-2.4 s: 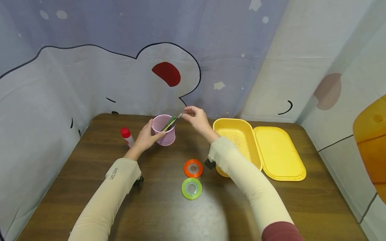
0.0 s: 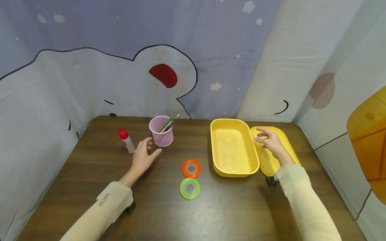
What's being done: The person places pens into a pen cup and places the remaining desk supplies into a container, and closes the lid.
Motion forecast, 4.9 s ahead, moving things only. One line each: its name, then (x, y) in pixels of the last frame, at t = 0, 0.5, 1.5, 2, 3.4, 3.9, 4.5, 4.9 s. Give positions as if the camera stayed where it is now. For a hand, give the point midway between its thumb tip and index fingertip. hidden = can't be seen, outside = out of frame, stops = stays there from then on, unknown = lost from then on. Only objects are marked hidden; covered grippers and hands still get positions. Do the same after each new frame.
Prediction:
orange tape roll: (191, 169) (191, 169) (191, 169) (191, 168) (199, 170) stops
left hand: (155, 144) (173, 156) (187, 161) (187, 164) (194, 166) (196, 167) stops
right hand: (253, 132) (251, 139) stops

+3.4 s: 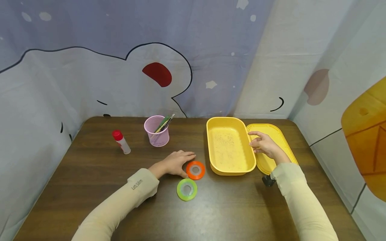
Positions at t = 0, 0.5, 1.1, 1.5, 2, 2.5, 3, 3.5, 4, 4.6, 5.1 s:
orange tape roll: (195, 170) (196, 170) (197, 170) (197, 170) (197, 169) (198, 169) (196, 165) (198, 151) (212, 144) (223, 149) (225, 153)
left hand: (191, 166) (192, 167) (193, 168) (194, 169) (195, 168) (195, 169) (193, 164) (195, 151) (208, 144) (219, 148) (221, 152)

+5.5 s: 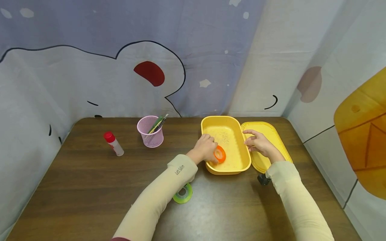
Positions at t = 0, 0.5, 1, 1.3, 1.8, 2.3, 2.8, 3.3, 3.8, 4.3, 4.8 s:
green tape roll: (182, 192) (182, 192) (182, 192) (182, 192) (182, 192) (182, 192) (182, 192) (182, 192) (182, 192) (184, 188) (188, 169)
left hand: (214, 154) (216, 150) (214, 145) (206, 147) (195, 155) (188, 168) (184, 180) (182, 188) (182, 191) (183, 188) (186, 169)

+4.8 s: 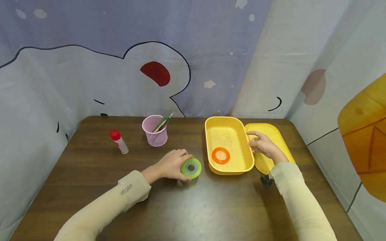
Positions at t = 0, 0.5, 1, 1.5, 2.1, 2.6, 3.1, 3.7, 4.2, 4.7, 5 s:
green tape roll: (191, 168) (198, 153) (204, 141) (210, 136) (214, 136) (215, 136) (215, 137) (217, 138) stops
left hand: (190, 168) (196, 153) (203, 142) (207, 135) (212, 134) (213, 135) (213, 136) (214, 139) (215, 135) (210, 124) (198, 124)

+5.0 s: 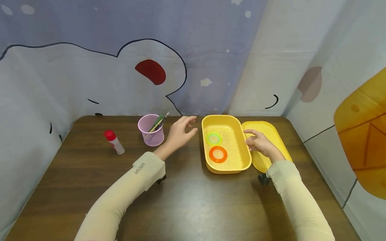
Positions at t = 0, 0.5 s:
left hand: (195, 123) (168, 123)

